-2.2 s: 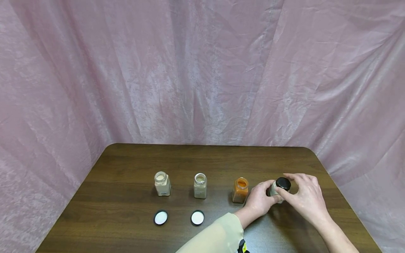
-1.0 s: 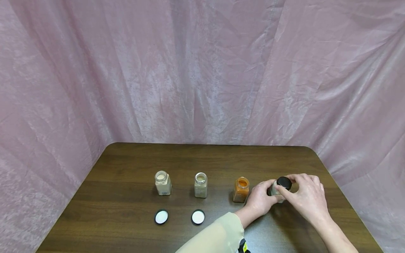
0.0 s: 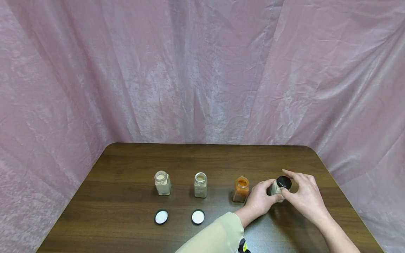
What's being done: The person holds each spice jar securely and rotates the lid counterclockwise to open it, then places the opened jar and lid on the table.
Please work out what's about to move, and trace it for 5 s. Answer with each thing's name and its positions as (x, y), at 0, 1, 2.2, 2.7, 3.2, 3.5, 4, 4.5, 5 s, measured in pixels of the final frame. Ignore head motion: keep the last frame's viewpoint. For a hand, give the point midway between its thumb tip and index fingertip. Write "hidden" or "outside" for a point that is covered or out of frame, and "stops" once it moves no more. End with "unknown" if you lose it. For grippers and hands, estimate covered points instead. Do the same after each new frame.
black spice jar lid: (284, 182) (284, 182) (285, 182) (286, 179) (299, 178) (303, 185) (305, 197) (292, 213) (283, 220)
right hand: (280, 179) (279, 181) (279, 180) (280, 177) (293, 177) (297, 183) (300, 194) (287, 210) (279, 219)

